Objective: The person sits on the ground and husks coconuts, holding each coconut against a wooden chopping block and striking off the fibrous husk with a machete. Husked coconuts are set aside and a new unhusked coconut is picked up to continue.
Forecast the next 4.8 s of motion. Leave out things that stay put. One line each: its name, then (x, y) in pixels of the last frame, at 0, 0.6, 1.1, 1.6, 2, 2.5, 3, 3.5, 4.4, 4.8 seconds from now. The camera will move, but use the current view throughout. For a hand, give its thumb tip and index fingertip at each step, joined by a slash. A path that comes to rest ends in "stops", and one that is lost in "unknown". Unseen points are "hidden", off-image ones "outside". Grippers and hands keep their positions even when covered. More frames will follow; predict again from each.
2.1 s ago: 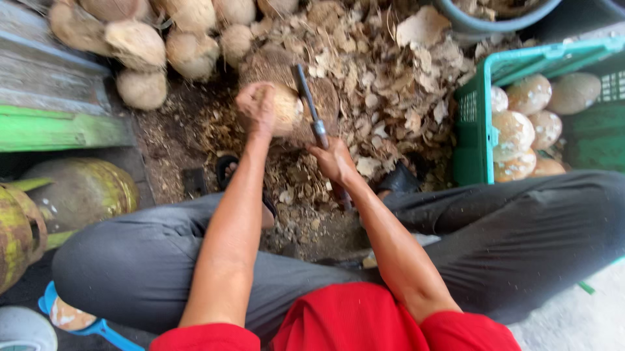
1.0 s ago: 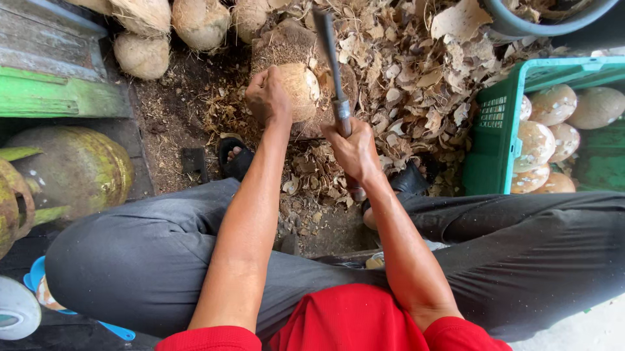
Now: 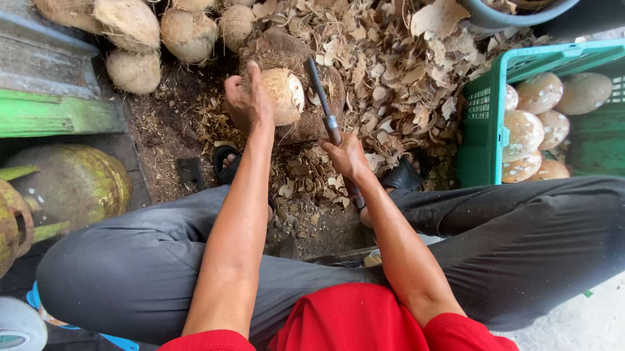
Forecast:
partly shelled coconut: (278, 97) (274, 97) (282, 98) (282, 98) (283, 99) (287, 100) (273, 104) (278, 98) (288, 99) (291, 100)
wooden-handled machete: (330, 121) (319, 120) (327, 123) (331, 114) (317, 122) (327, 126) (327, 123) (343, 100) (334, 111) (327, 119)
left hand: (256, 67)/(253, 84) (275, 73)/(262, 68) (268, 66)/(266, 78) (270, 68)/(267, 77) (269, 67)/(265, 80) (278, 71)/(274, 83) (264, 80)/(252, 86) (261, 66)/(265, 79) (273, 71)/(274, 82) (277, 68)/(278, 81)
right hand: (323, 144)/(329, 153) (307, 138)/(317, 146) (313, 138)/(323, 151) (317, 131)/(320, 144) (307, 140)/(315, 153) (317, 147)/(326, 157) (318, 147)/(323, 152) (328, 122)/(334, 140) (326, 139)/(334, 152) (323, 137)/(335, 151)

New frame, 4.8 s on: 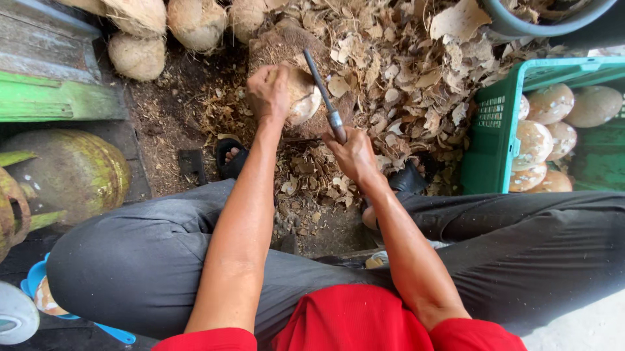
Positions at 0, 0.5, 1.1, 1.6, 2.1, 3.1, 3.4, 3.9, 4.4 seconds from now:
wooden-handled machete: (333, 117) (345, 111) (340, 114) (343, 118) (351, 105) (331, 117) (337, 119) (339, 117) (329, 122)
left hand: (284, 62)/(284, 75) (282, 63)/(281, 71) (280, 57)/(280, 72) (282, 52)/(275, 70) (298, 74)/(277, 52) (287, 58)/(284, 71) (287, 63)/(284, 75) (286, 57)/(279, 65) (300, 61)/(270, 59)
right hand: (328, 135)/(339, 149) (331, 134)/(345, 140) (332, 132)/(342, 147) (332, 134)/(339, 144) (341, 128)/(343, 128) (320, 138)/(323, 146) (322, 135)/(326, 146) (323, 125)/(335, 144) (317, 139)/(326, 147)

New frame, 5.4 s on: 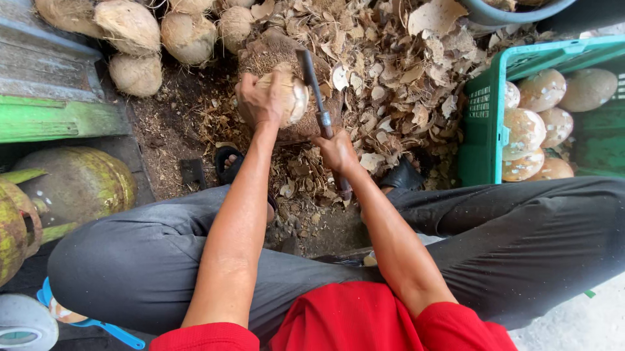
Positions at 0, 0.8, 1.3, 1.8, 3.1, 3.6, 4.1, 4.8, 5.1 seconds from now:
wooden-handled machete: (323, 118) (333, 117) (346, 99) (331, 122) (342, 112) (330, 122) (337, 106) (333, 117) (332, 119)
left hand: (275, 71)/(261, 85) (278, 75)/(256, 79) (273, 66)/(271, 77) (279, 70)/(280, 82) (279, 79)/(274, 78) (289, 80)/(267, 75) (275, 65)/(276, 76) (273, 69)/(275, 78) (281, 61)/(271, 78)
right hand: (312, 139)/(323, 148) (334, 136)/(337, 144) (328, 119)/(337, 135) (314, 138)/(321, 147) (322, 129)/(327, 146) (321, 143)/(328, 146) (324, 124)/(331, 130) (327, 130)/(332, 136) (320, 132)/(327, 144)

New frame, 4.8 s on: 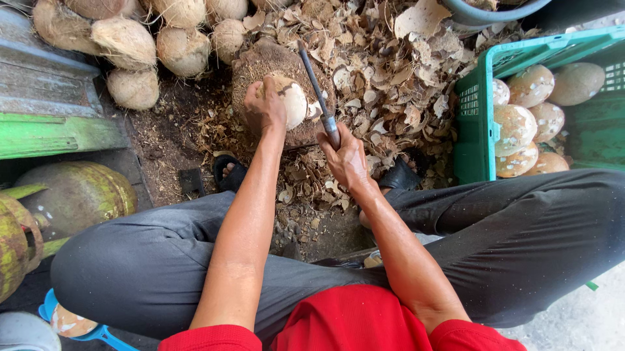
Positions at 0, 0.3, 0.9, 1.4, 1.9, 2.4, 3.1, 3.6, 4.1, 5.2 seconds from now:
wooden-handled machete: (328, 123) (327, 125) (331, 119) (343, 117) (323, 116) (320, 117) (321, 126) (330, 116) (320, 123) (323, 129)
left hand: (268, 79)/(270, 87) (275, 71)/(266, 87) (274, 83)/(262, 92) (274, 86)/(262, 73) (268, 78)/(271, 81) (272, 80)/(271, 85) (273, 81)/(270, 83) (270, 76)/(253, 78) (270, 87)/(262, 90) (274, 85)/(260, 77)
right hand: (323, 136)/(328, 141) (316, 138)/(323, 149) (318, 137)/(317, 141) (329, 134)/(336, 144) (313, 136)/(322, 148) (314, 142)/(317, 150) (315, 145)/(327, 156) (319, 135)/(329, 148) (312, 137)/(326, 153) (312, 147)/(321, 155)

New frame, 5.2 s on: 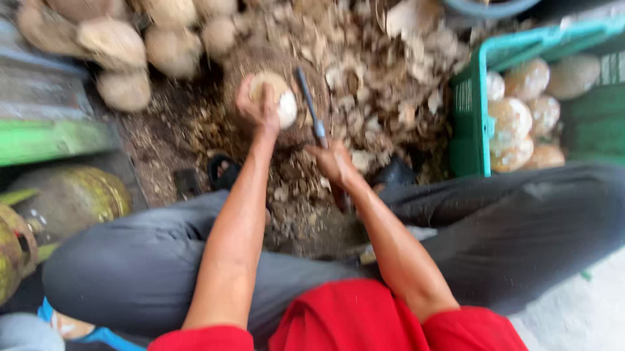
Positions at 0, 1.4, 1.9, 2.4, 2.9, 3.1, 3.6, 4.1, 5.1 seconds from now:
wooden-handled machete: (318, 128) (326, 105) (323, 115) (310, 122) (322, 114) (343, 106) (336, 110) (320, 125) (316, 129)
left hand: (268, 85)/(253, 77) (255, 76)/(259, 82) (258, 78)/(261, 83) (263, 82)/(263, 85) (266, 79)/(265, 86) (265, 82)/(266, 86) (262, 80)/(262, 86) (263, 81)/(263, 88) (266, 76)/(259, 79)
right hand: (308, 147)/(317, 154) (309, 131)/(317, 142) (301, 133)/(311, 149) (298, 143)/(306, 151) (310, 141)/(316, 147) (316, 132)/(322, 143) (308, 128)/(317, 143) (302, 142)/(311, 152) (303, 148)/(303, 149)

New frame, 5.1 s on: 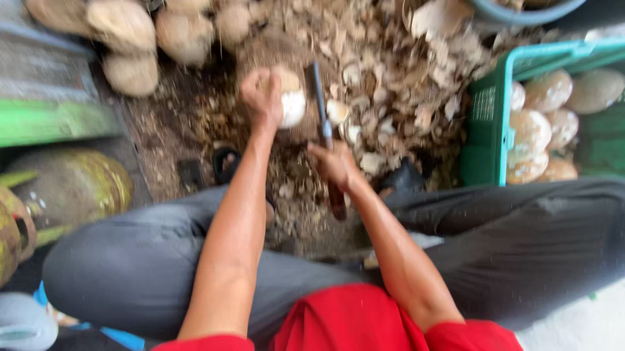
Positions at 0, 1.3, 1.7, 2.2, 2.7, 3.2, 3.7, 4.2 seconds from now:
wooden-handled machete: (325, 128) (325, 116) (322, 124) (329, 124) (344, 109) (343, 108) (331, 120) (333, 124)
left hand: (278, 70)/(271, 72) (273, 64)/(253, 77) (266, 67)/(265, 77) (287, 71)/(280, 77) (282, 67)/(281, 72) (278, 73)/(277, 80) stops
right hand: (311, 146)/(310, 147) (313, 137)/(324, 147) (316, 141)/(324, 152) (319, 141)/(329, 153) (326, 134)/(328, 144) (326, 129)/(334, 145) (317, 146)/(328, 153) (319, 141)/(327, 149)

